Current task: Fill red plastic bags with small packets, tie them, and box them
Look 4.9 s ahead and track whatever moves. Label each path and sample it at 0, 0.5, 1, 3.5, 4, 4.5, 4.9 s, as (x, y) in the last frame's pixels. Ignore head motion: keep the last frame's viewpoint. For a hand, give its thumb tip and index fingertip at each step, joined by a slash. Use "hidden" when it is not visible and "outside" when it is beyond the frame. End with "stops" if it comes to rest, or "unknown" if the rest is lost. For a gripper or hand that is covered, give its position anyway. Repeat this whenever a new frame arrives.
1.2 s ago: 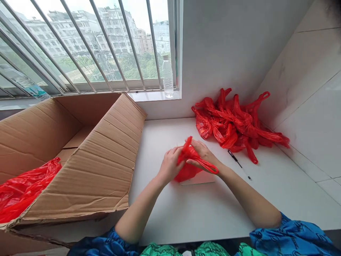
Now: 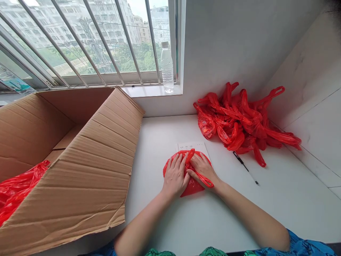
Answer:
red plastic bag with packets: (207, 125) (207, 125) (207, 125) (207, 125) (207, 125) (207, 124) (196, 127)
left hand: (187, 172)/(187, 157) (188, 171)/(189, 164) (175, 159)/(174, 157) unknown
right hand: (187, 171)/(184, 157) (187, 171)/(185, 155) (194, 166)/(188, 155) (210, 170)/(210, 180) (213, 163)/(211, 174) (207, 134)/(208, 130) (206, 129)/(203, 127)

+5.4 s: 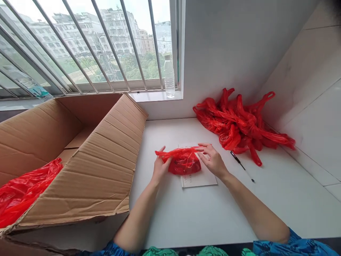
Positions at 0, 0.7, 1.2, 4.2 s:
red plastic bag with packets: (184, 161) (183, 159) (183, 161) (181, 170)
left hand: (172, 155)/(170, 150) (179, 161)/(185, 157) (178, 160)/(179, 151) outside
right hand: (198, 154)/(194, 150) (186, 163)/(184, 149) unknown

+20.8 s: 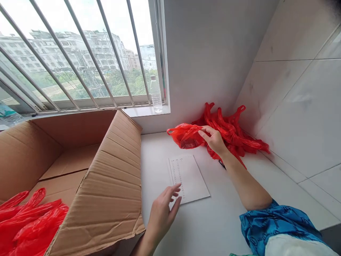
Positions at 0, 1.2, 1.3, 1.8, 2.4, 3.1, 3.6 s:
red plastic bag with packets: (188, 136) (179, 172) (178, 173) (178, 173) (178, 173) (178, 174) (184, 179)
left hand: (179, 197)/(182, 186) (182, 176)/(178, 165) (182, 177)/(178, 165) (183, 178)/(178, 165) (182, 178)/(178, 166) (183, 179)/(178, 166) (180, 176)/(175, 163)
right hand: (200, 132)/(198, 133) (186, 181)/(183, 163) (186, 182)/(183, 164) unknown

